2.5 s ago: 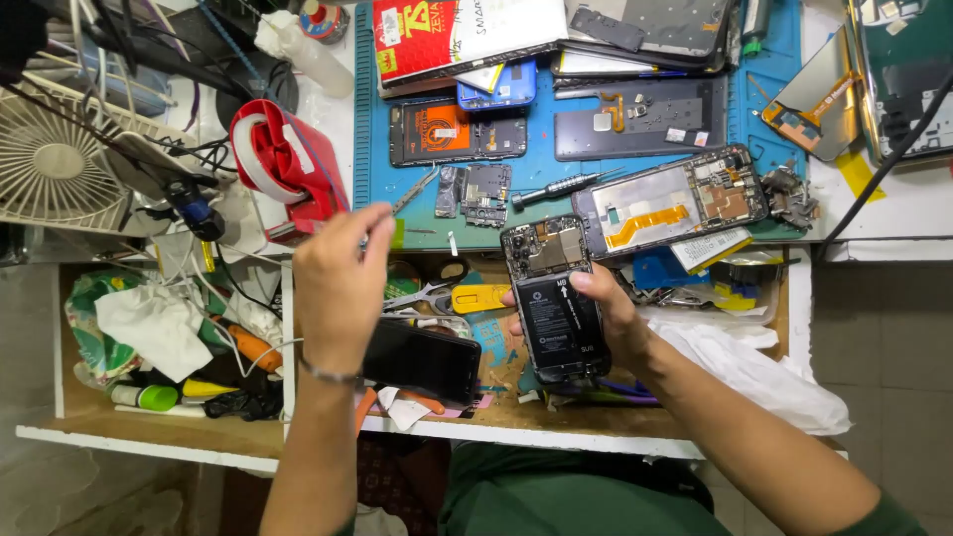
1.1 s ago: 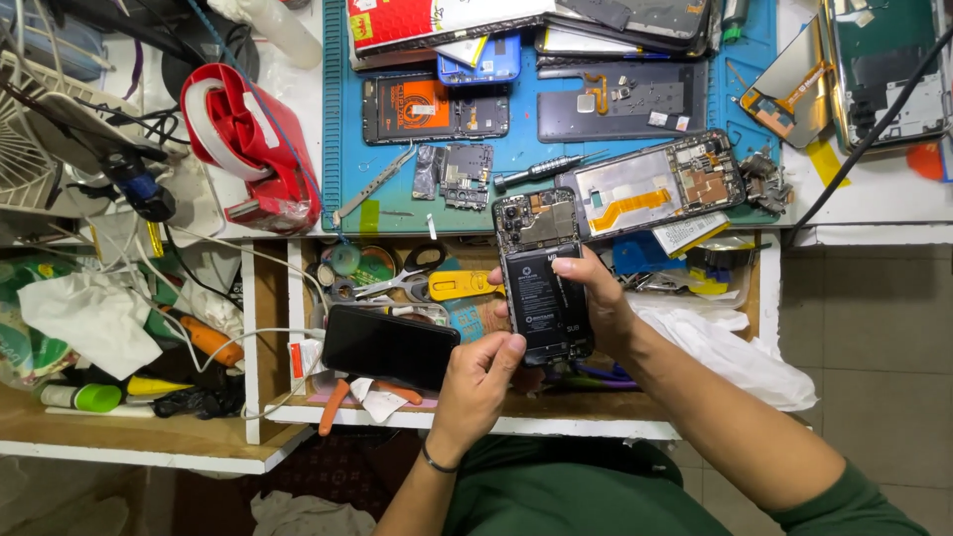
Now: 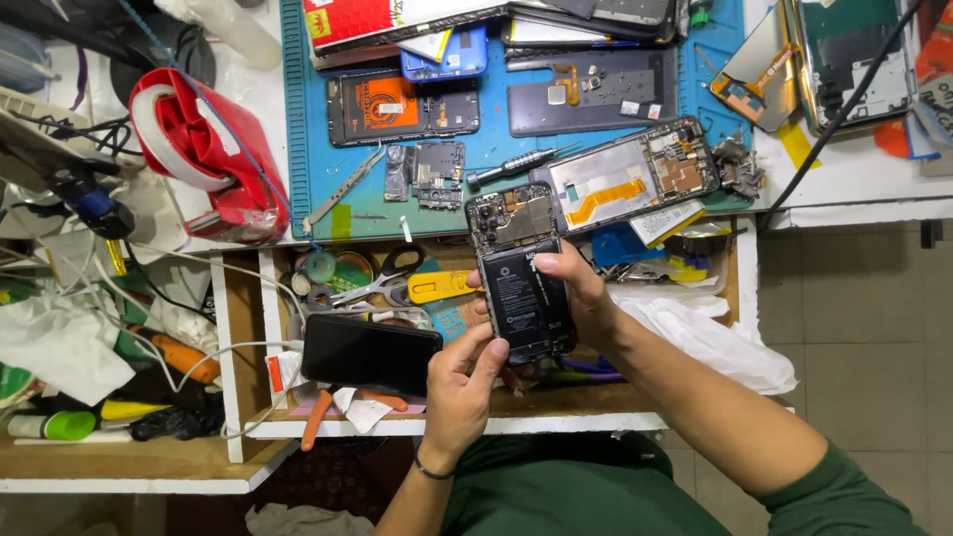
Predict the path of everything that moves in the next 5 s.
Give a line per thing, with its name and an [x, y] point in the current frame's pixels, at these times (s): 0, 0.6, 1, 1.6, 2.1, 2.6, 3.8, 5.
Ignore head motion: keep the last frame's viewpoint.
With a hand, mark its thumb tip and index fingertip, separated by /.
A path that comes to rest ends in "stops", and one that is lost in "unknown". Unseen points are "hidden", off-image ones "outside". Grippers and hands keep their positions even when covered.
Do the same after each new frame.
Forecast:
opened phone with black battery: [521, 272] [541, 263] [534, 273] [514, 279] [517, 291] [503, 308] [538, 302] [614, 293]
left hand: [502, 340]/[517, 327] [494, 336]/[494, 305] [510, 347]/[507, 378] [505, 348]/[477, 389] [506, 354]/[493, 401] [452, 360]/[476, 361] [480, 349]/[496, 293] [570, 238]/[566, 198]
right hand: [535, 261]/[475, 274] [540, 263]/[495, 248] [535, 263]/[496, 261] [554, 241]/[482, 269] [537, 258]/[457, 304] [497, 284]/[451, 313] [522, 476]/[536, 449] [530, 382]/[525, 395]

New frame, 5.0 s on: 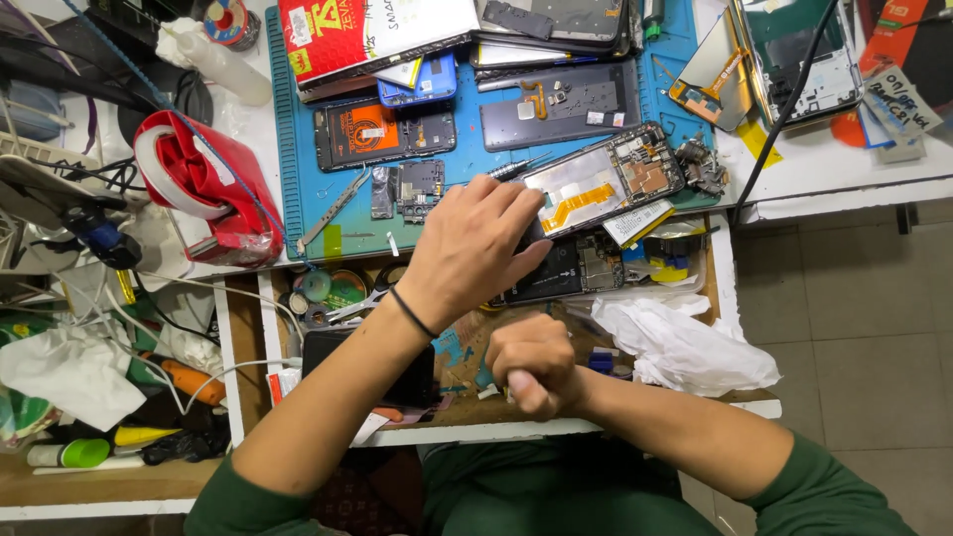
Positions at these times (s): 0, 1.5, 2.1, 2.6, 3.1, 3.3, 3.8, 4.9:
phone frame with orange flex cable: [599, 182] [604, 163] [621, 196] [811, 270] [760, 276] [728, 271] [584, 258] [638, 270]
silver battery with yellow edge: [637, 222] [637, 222] [639, 215] [641, 210] [646, 199] [569, 155] [439, 301] [571, 321]
left hand: [543, 242]/[534, 205] [563, 229]/[578, 109] [567, 271]/[568, 125] [587, 227]/[661, 180] [633, 178]/[644, 174] [543, 158]/[545, 144] [441, 313]/[444, 287] [576, 330]/[589, 306]
right hand: [504, 378]/[503, 393] [528, 295]/[520, 335] [564, 238]/[561, 186] [757, 305]/[751, 203] [751, 291]/[700, 215] [726, 282]/[665, 219] [602, 253]/[527, 208] [655, 307]/[601, 222]

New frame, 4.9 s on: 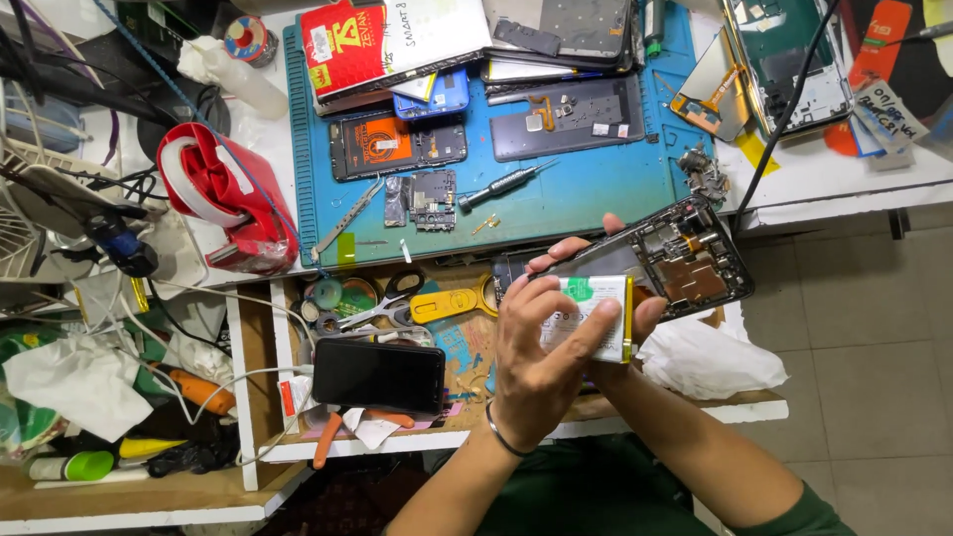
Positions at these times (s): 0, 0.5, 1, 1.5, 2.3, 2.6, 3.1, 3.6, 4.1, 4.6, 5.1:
phone frame with orange flex cable: [648, 271] [636, 278] [615, 262] [603, 256] [588, 251] [591, 257] [582, 260] [574, 268] [614, 264] [654, 334] [607, 333]
silver battery with yellow edge: [588, 317] [583, 294] [581, 290] [576, 281] [569, 278] [570, 284] [564, 288] [553, 293] [497, 219] [583, 208] [575, 218]
left hand: [591, 327]/[606, 303] [592, 315]/[600, 280] [601, 325]/[590, 246] [579, 315]/[583, 261] [573, 300]/[608, 274] [568, 317]/[610, 288] [565, 319]/[610, 293] [548, 316]/[586, 286] [481, 256]/[507, 210] [553, 256]/[598, 217] [602, 332]/[626, 202]
right hand: [666, 306]/[611, 225] [649, 294]/[597, 234] [629, 279]/[569, 215] [630, 273]/[564, 221] [593, 274]/[559, 228] [612, 271]/[546, 229] [587, 262]/[546, 260] [568, 253]/[537, 236] [649, 257]/[571, 219] [689, 328]/[603, 278] [632, 306]/[559, 360]

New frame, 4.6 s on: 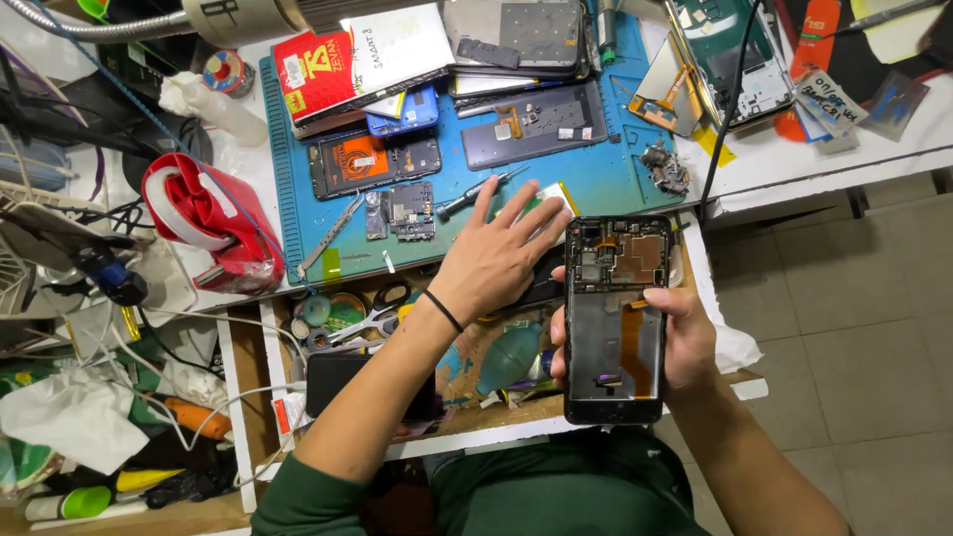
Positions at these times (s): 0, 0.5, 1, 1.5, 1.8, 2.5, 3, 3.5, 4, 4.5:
phone frame with orange flex cable: [616, 319] [578, 323] [574, 325] [566, 322] [565, 318] [565, 316] [638, 237] [712, 199] [674, 206] [656, 219]
silver battery with yellow edge: [546, 207] [515, 208] [515, 208] [515, 208] [515, 208] [515, 208] [515, 208] [532, 203] [617, 235] [619, 224]
left hand: [528, 256]/[565, 216] [570, 321]/[574, 195] [568, 301]/[563, 194] [560, 329]/[535, 169] [551, 300]/[541, 181] [549, 305]/[539, 159] [460, 221]/[462, 182] [519, 219]/[534, 209] [588, 267]/[604, 245] [605, 257]/[620, 240]
right hand: [647, 309]/[567, 270] [599, 296]/[536, 353] [586, 301]/[524, 338] [587, 293]/[516, 333] [583, 288]/[515, 331] [567, 290]/[520, 326] [648, 216]/[602, 183] [727, 202]/[651, 176] [675, 216]/[627, 184] [634, 221]/[609, 184]

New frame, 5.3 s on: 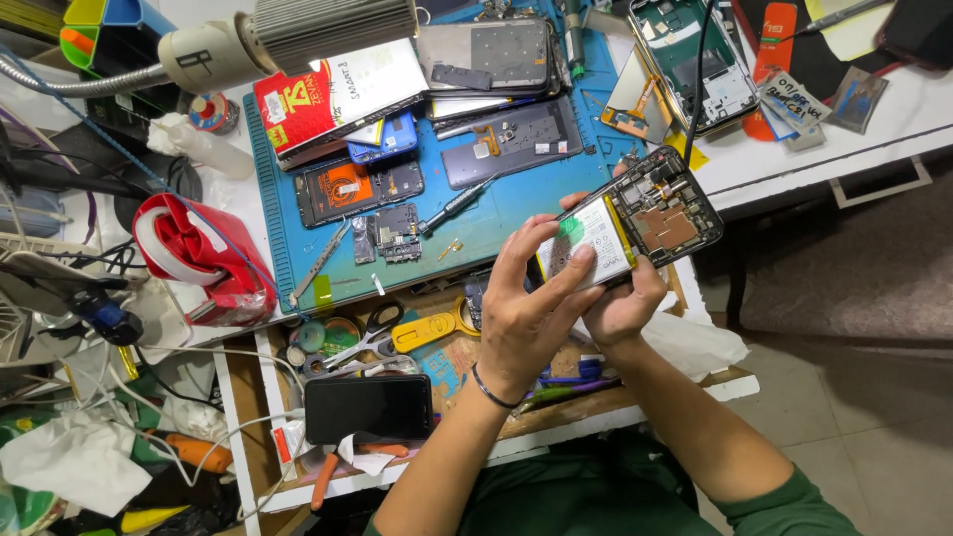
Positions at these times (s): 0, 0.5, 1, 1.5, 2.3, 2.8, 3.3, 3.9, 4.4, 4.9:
phone frame with orange flex cable: [625, 226] [620, 226] [615, 230] [574, 247] [544, 260] [540, 249] [503, 247] [536, 219] stops
silver battery with yellow edge: [587, 246] [584, 247] [578, 250] [559, 267] [525, 287] [520, 274] [484, 269] [518, 232] [523, 231] [528, 224]
left hand: [596, 280]/[589, 250] [595, 285]/[590, 252] [583, 282]/[587, 253] [500, 275]/[464, 209] [556, 334]/[471, 238] [533, 312]/[478, 212] [487, 315]/[467, 231] [512, 277]/[514, 175] [514, 271]/[525, 174] [504, 267]/[533, 176]
right hand: [635, 260]/[617, 175] [654, 270]/[620, 173] [651, 268]/[608, 177] [607, 241]/[540, 190] [535, 275]/[505, 270] [512, 279]/[498, 258] [501, 278]/[486, 262] [520, 257]/[503, 291] [515, 265]/[521, 296] [518, 263]/[518, 289]

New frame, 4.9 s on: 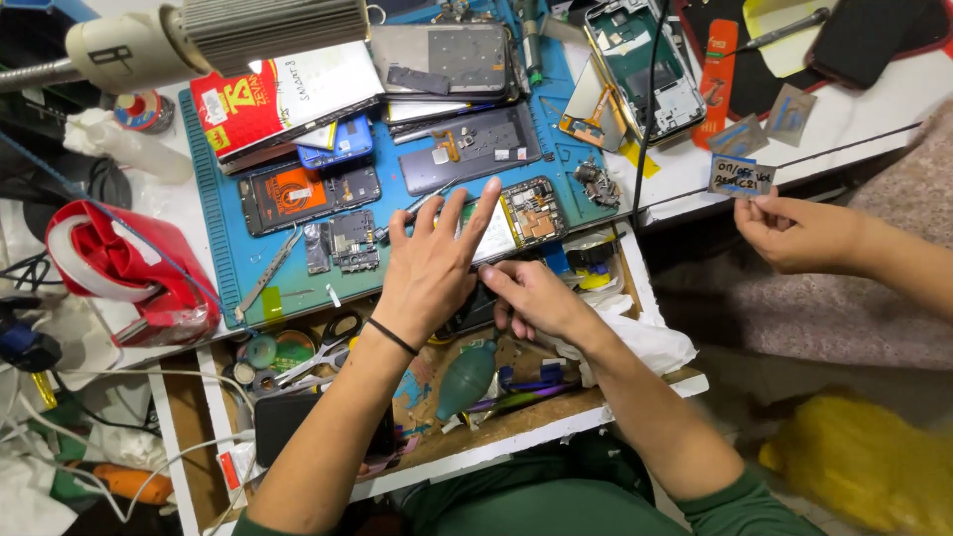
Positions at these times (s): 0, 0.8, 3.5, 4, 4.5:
left hand: [465, 275]/[493, 183] [471, 389]/[446, 415] unknown
right hand: [479, 271]/[480, 296] [671, 251]/[650, 234] [466, 295]/[474, 311] [483, 298]/[474, 306] [556, 367]/[498, 325]

